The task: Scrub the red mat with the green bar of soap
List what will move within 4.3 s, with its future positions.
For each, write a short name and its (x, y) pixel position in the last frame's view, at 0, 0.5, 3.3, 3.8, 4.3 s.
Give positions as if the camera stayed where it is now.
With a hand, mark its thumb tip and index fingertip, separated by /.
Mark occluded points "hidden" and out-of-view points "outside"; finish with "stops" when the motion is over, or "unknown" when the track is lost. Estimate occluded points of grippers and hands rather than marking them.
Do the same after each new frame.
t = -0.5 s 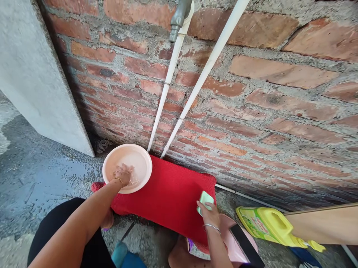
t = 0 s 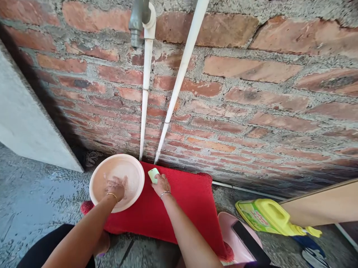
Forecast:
green bar of soap: (154, 176) (208, 193) hidden (156, 230) (211, 244)
left hand: (122, 197)/(125, 178) (123, 196)/(125, 178) (134, 204)/(132, 197) (132, 202)/(132, 197) (132, 202)/(133, 197)
right hand: (156, 179)/(159, 176) (201, 191)/(205, 192) unknown

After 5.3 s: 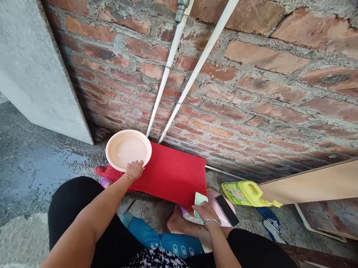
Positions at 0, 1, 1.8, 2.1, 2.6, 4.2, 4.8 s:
green bar of soap: (200, 201) (205, 198) (176, 178) (211, 197) (149, 167) (209, 187) (156, 159)
right hand: (194, 204)/(197, 207) (198, 198)/(201, 202) (174, 185)/(177, 183) (205, 195)/(205, 200) (148, 175)/(149, 171) (203, 188)/(207, 191) (153, 166)/(156, 162)

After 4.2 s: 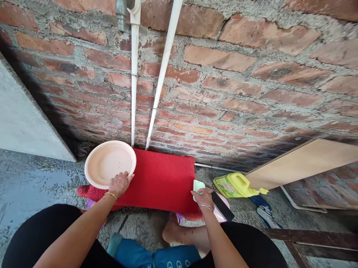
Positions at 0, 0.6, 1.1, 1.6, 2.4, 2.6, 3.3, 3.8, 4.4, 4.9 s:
green bar of soap: (199, 188) (142, 168) (176, 172) (167, 168) (202, 182) (192, 176) (153, 161) (196, 170) (143, 155) (192, 169)
right hand: (193, 190)/(197, 192) (140, 175)/(143, 171) (171, 175)/(175, 174) (162, 173)/(166, 171) (195, 183)/(199, 185) (187, 179)/(191, 180) (151, 168)/(153, 164) (187, 171)/(191, 172) (141, 162)/(144, 158) (187, 171)/(191, 171)

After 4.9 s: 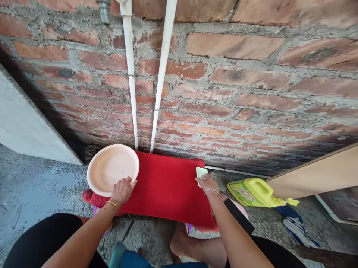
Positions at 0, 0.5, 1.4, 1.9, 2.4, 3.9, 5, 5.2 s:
green bar of soap: (201, 175) (169, 221) (141, 189) (141, 197) (169, 211) (158, 174) (170, 166) (172, 165)
left hand: (134, 182)/(129, 180) (167, 232)/(168, 203) (147, 195)/(136, 193) (140, 204)/(130, 201) (169, 221)/(159, 206) (164, 182)/(155, 172) unknown
right hand: (195, 177)/(200, 177) (172, 228)/(169, 218) (182, 201)/(184, 189) (181, 199)/(183, 188) (182, 199)/(184, 189) (184, 196)/(187, 189) stops

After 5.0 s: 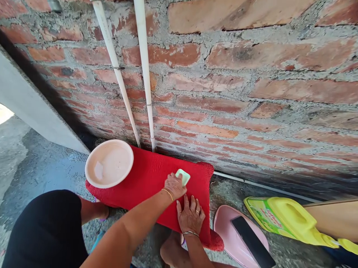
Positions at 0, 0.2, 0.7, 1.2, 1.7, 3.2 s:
green bar of soap: (167, 166) (170, 165) (175, 164) (151, 166) (186, 190) (158, 177)

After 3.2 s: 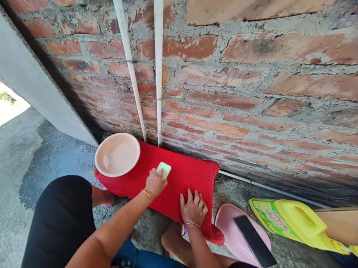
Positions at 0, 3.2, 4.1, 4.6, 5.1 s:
green bar of soap: (163, 171) (156, 213) (119, 182) (133, 180) (150, 194)
left hand: (164, 180)/(161, 170) (150, 224)/(150, 206) (124, 187)/(118, 182) (135, 189)/(133, 179) (145, 202)/(146, 189)

